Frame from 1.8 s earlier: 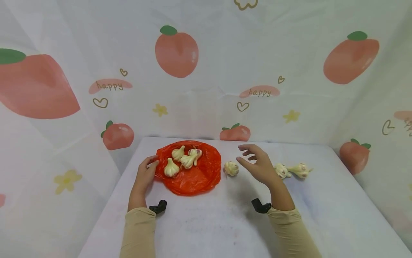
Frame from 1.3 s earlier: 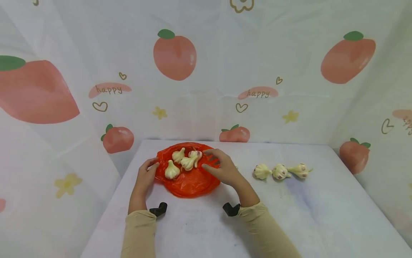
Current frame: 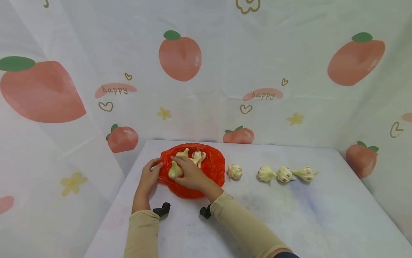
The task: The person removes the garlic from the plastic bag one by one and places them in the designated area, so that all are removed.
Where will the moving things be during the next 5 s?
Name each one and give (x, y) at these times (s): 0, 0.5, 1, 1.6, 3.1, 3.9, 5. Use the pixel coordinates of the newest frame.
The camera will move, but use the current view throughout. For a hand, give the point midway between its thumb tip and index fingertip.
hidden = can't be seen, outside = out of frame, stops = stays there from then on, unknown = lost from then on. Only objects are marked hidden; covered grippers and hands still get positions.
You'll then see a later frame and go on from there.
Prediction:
white garlic bulb: (175, 171) (175, 172) (174, 173) (177, 171) (218, 172) (234, 187) (243, 185)
right hand: (168, 169) (169, 172) (170, 173) (172, 170) (217, 171) (232, 186) (238, 184)

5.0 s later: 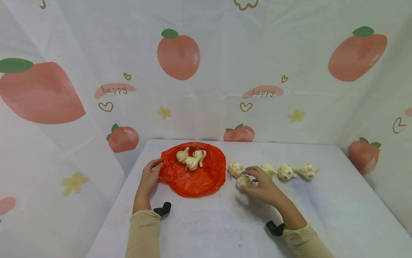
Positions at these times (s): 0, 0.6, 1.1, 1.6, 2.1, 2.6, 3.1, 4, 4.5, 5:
white garlic bulb: (192, 163) (192, 163) (192, 163) (192, 163) (192, 163) (191, 164) (191, 165) (199, 164) (210, 161) (231, 160)
right hand: (239, 183) (230, 178) (216, 169) (200, 159) (197, 158) (195, 162) (195, 165) (202, 160) (215, 158) (239, 158)

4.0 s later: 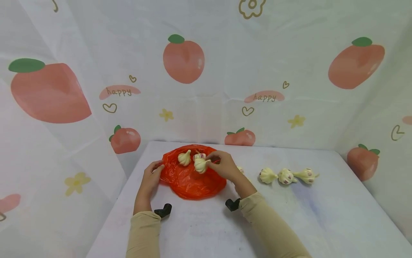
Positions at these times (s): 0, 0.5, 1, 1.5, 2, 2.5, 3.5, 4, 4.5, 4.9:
white garlic bulb: (201, 166) (212, 163) (233, 162) (249, 169) (258, 175) (262, 181) (260, 186) stops
right hand: (204, 162) (217, 160) (240, 161) (257, 167) (266, 174) (269, 181) (269, 183) (269, 179) (256, 172) (238, 168)

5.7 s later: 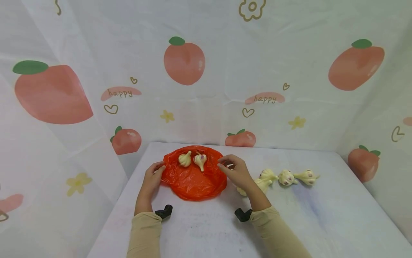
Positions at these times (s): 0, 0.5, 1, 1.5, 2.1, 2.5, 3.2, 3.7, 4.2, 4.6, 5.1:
purple-streaked garlic bulb: (200, 160) (200, 160) (200, 160) (200, 160) (196, 164) (195, 166) (195, 167) (201, 168) (211, 173) (219, 174) (232, 174)
right hand: (217, 165) (209, 161) (200, 161) (197, 158) (193, 163) (193, 167) (193, 168) (199, 169) (210, 175) (218, 176) (232, 177)

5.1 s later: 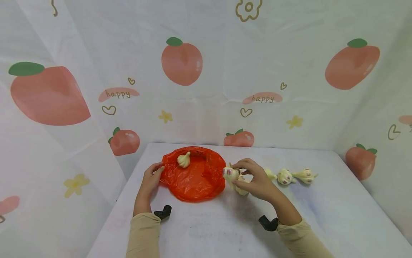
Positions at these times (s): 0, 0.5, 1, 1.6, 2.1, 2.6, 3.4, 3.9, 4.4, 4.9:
purple-streaked garlic bulb: (230, 173) (245, 174) (261, 175) (275, 177) (286, 178) (289, 186) (284, 192) stops
right hand: (230, 177) (244, 176) (262, 176) (277, 180) (289, 181) (290, 186) (285, 194) (285, 193) (287, 193) (289, 186)

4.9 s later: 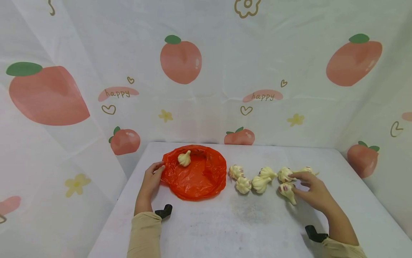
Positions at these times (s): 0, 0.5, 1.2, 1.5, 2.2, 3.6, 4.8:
right hand: (289, 184) (285, 177) (258, 163) (247, 161) (220, 160) (192, 152) (185, 158)

